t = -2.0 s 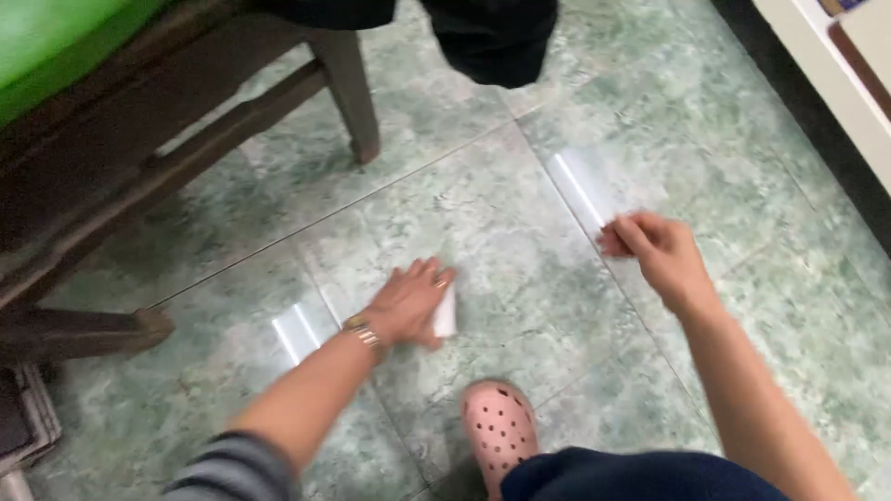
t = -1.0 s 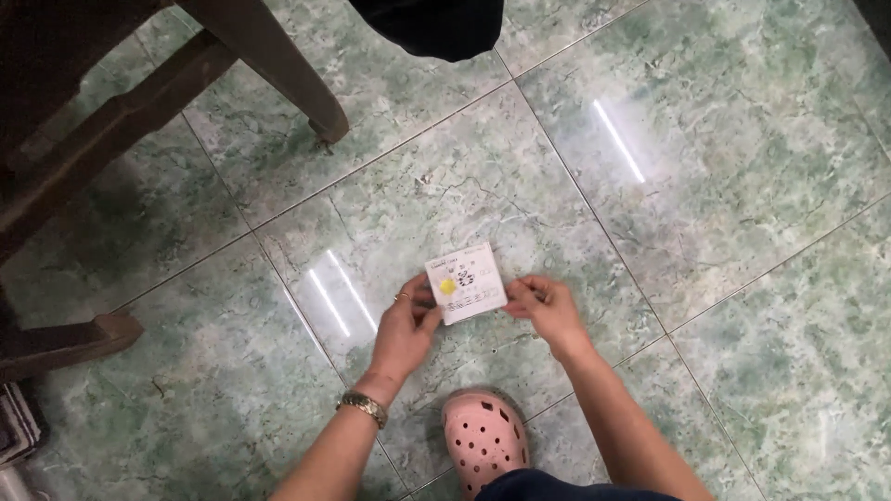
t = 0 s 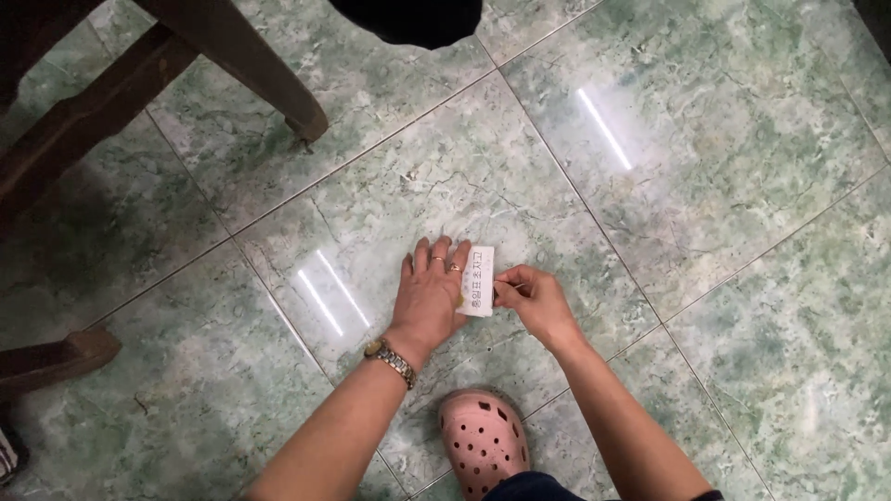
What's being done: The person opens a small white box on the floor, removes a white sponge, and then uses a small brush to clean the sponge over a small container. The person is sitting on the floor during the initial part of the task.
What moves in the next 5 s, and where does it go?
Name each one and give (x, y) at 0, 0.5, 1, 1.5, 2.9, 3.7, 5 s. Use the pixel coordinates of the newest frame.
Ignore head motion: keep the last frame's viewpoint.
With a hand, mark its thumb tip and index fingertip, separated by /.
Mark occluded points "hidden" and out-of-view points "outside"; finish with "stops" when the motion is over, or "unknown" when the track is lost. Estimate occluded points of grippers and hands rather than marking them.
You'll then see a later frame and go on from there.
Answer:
left hand: (456, 321)/(464, 244) (452, 323)/(459, 250) (461, 330)/(460, 254) (461, 328)/(465, 255) (391, 285)/(331, 269) (436, 305)/(437, 284) (449, 307)/(444, 291)
right hand: (495, 286)/(493, 283) (491, 290)/(492, 283) (497, 290)/(498, 279) (500, 285)/(497, 251) (495, 295)/(499, 284) (503, 273)/(502, 252) (494, 279)/(499, 268)

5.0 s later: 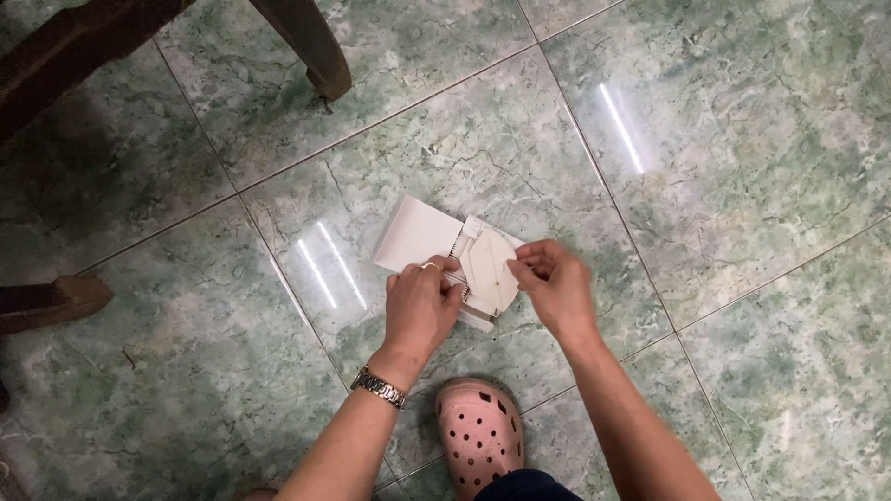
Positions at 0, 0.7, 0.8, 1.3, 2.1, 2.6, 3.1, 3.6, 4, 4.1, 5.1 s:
cream leaf-shaped paper pieces: (490, 271) (487, 275) (486, 274) (519, 249) (491, 272) (506, 264) (530, 251) (537, 248) stops
left hand: (459, 291)/(456, 273) (461, 294)/(460, 274) (461, 294)/(460, 274) (449, 294)/(450, 274) (456, 297)/(463, 269) (450, 295)/(453, 262) (453, 294)/(459, 275) (482, 290)/(482, 293) (480, 279)/(478, 294) (480, 280)/(478, 296) (491, 283)/(493, 289)
right hand: (511, 266)/(518, 256) (492, 283)/(505, 271) (492, 281)/(504, 272) (518, 249)/(525, 255) (498, 271)/(510, 269) (510, 261)/(511, 260) (534, 246)/(533, 246) stops

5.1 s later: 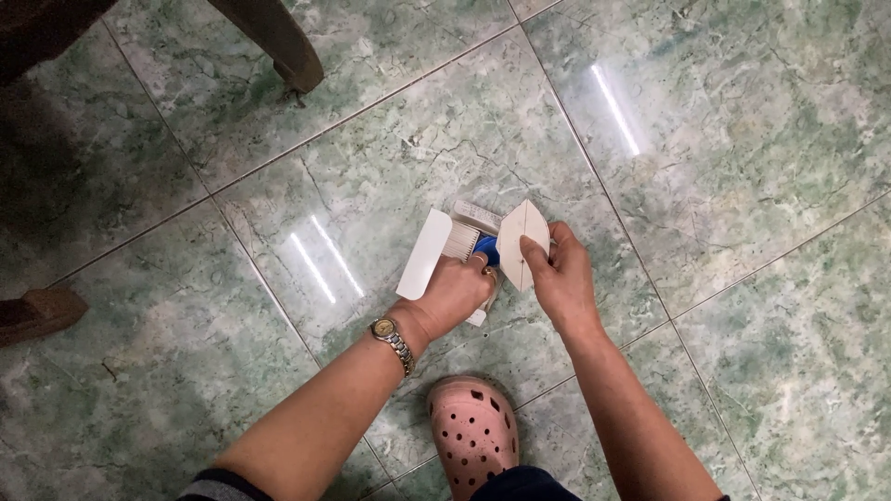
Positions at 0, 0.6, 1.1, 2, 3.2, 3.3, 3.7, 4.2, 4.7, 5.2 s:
small white printed cardboard box: (465, 253) (457, 261) (452, 260) (453, 265) (450, 261) (446, 260) (444, 263) (444, 263) (454, 266) (456, 266)
cream leaf-shaped paper pieces: (523, 245) (488, 260) (457, 283) (444, 270) (444, 270) (444, 270) (444, 270) (444, 270) hidden hidden
small white square sponge: hidden (466, 280) (450, 286) (449, 285) (454, 298) (450, 295) (469, 291) (504, 264) (517, 252) (516, 252)
left hand: (479, 278)/(482, 285) (455, 293)/(448, 285) (442, 294)/(435, 290) (443, 293)/(437, 289) (443, 306)/(438, 302) (436, 300)/(431, 296) (456, 295)/(450, 292) (383, 278)/(368, 275) (453, 307)/(440, 293) (458, 314)/(437, 254)
right hand: (525, 239)/(525, 240) (487, 258)/(492, 258) (470, 274)/(470, 274) (509, 244)/(513, 241) (495, 256)/(493, 248) (493, 258)/(490, 250) (476, 290)/(477, 272) (509, 257)/(500, 260) (526, 247)/(512, 254) (523, 246)/(511, 253)

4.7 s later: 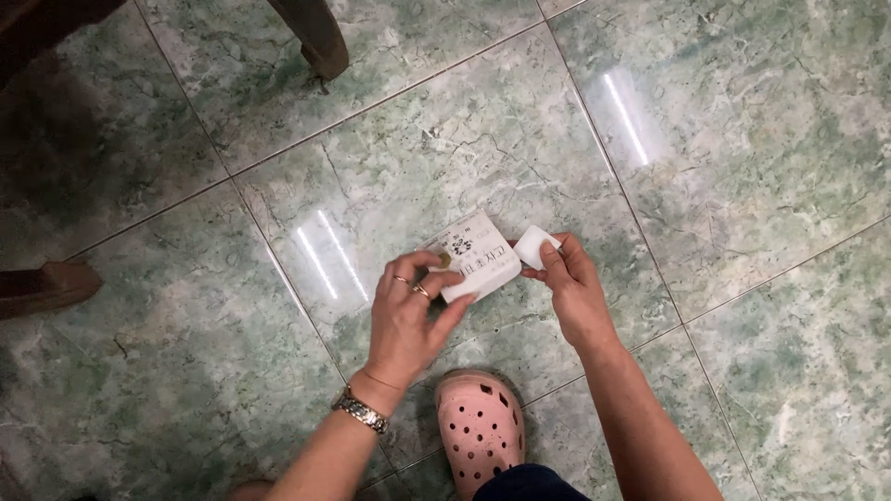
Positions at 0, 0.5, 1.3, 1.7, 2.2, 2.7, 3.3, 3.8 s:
small white printed cardboard box: (472, 257) (472, 259) (473, 258) (473, 258) (475, 255) (470, 257) (472, 266) (469, 275)
left hand: (470, 298)/(457, 283) (473, 306)/(455, 244) (470, 305)/(454, 249) (473, 311)/(456, 250) (493, 287)/(469, 233) (474, 299)/(446, 238) (442, 328)/(498, 239) (448, 276)/(489, 242)
right hand: (545, 241)/(530, 248) (543, 240)/(530, 247) (544, 240)/(529, 247) (542, 240)/(528, 248) (542, 240)/(528, 248) (548, 243)/(532, 249) (563, 244)/(549, 243) (565, 250)/(552, 255)

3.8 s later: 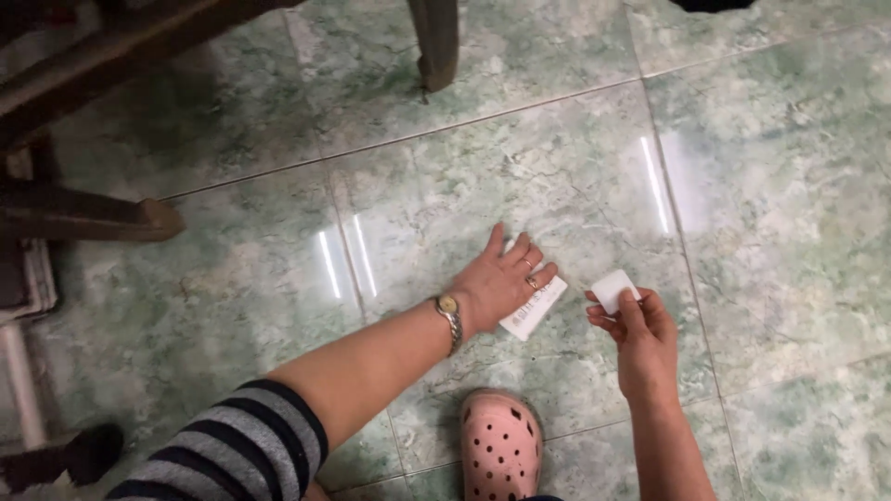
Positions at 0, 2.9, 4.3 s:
small white printed cardboard box: (528, 296) outside hidden
small white square sponge: (614, 291) (546, 304) (781, 257)
thin beige strip: hidden outside (590, 257)
left hand: (505, 293)/(552, 269) outside (566, 321)/(597, 292)
right hand: (628, 293)/(614, 295) (540, 304)/(541, 312) (794, 270)/(783, 261)

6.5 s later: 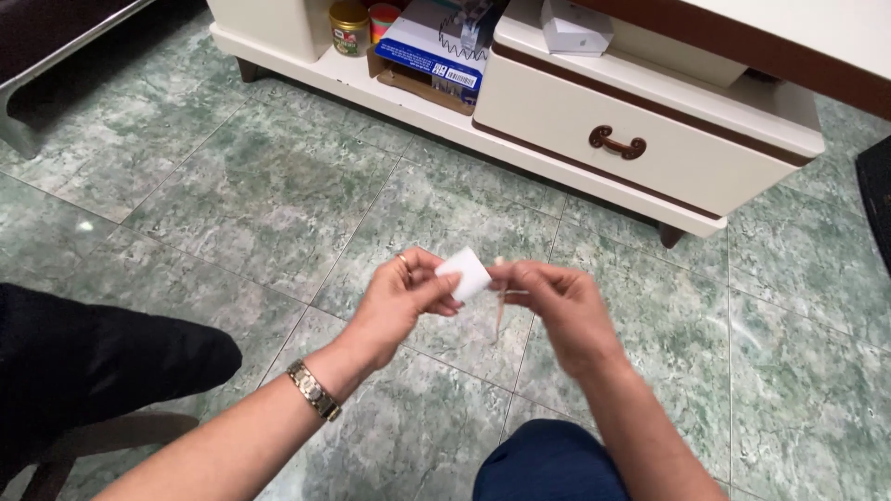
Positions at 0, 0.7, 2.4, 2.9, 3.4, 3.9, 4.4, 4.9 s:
small white square sponge: (464, 274) (392, 297) hidden hidden (39, 410) hidden outside hidden
thin beige strip: (500, 306) (525, 277) hidden hidden hidden outside outside outside
left hand: (461, 277)/(452, 274) (413, 296)/(413, 266) unknown
right hand: (511, 266)/(497, 268) (538, 253)/(538, 239) (536, 460)/(528, 459) unknown

